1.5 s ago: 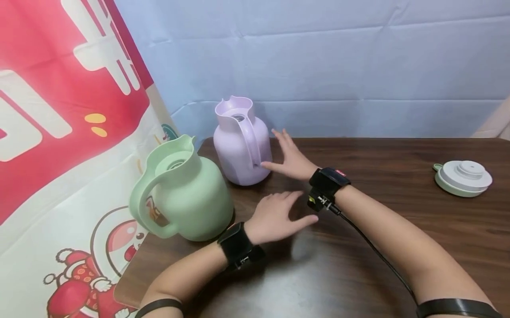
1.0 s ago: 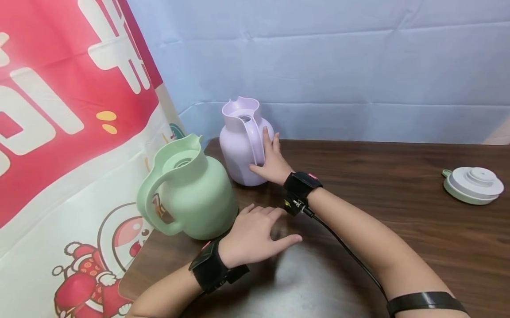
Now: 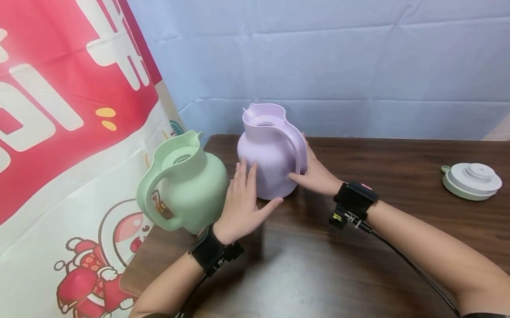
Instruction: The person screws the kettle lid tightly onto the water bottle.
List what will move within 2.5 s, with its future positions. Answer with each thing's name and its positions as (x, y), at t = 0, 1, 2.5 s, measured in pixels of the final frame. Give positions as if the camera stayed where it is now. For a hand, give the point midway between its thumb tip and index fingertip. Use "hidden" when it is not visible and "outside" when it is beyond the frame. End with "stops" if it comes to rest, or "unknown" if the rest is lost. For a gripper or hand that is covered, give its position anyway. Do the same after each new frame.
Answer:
purple kettle: (271, 156) (314, 194) (340, 215)
left hand: (273, 180) (297, 167) (326, 196)
right hand: (298, 154) (354, 196) (400, 193)

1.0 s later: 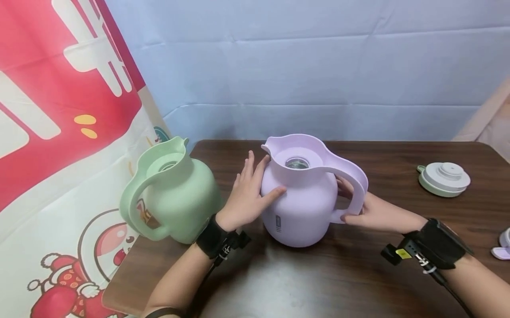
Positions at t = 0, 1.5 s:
purple kettle: (300, 196) (325, 216)
left hand: (283, 170) (311, 198)
right hand: (338, 196) (379, 193)

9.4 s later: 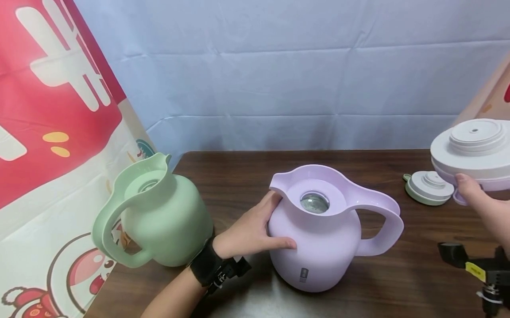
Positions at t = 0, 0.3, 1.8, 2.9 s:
purple and white kettle lid: hidden (462, 155) (406, 172) hidden

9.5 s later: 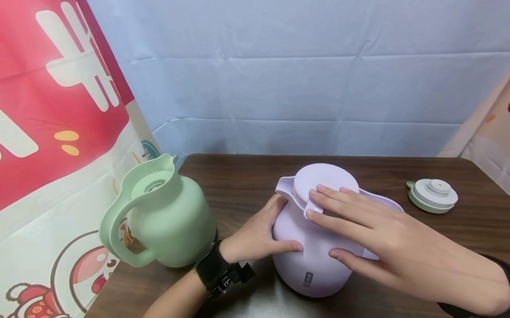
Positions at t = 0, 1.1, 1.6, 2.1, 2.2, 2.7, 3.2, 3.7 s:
right hand: (329, 235) (311, 226) (304, 213) (309, 205) (307, 202) (311, 184) (316, 177) (325, 173)

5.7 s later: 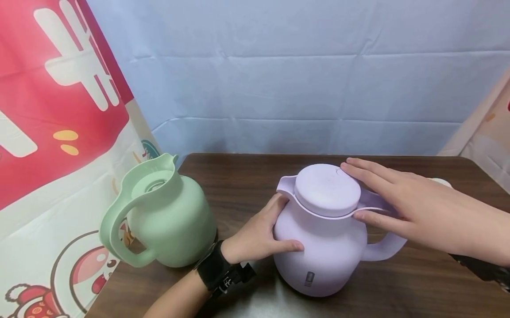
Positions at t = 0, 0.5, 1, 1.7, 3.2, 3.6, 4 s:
right hand: (353, 192) (358, 198) (363, 201) (373, 208) unknown

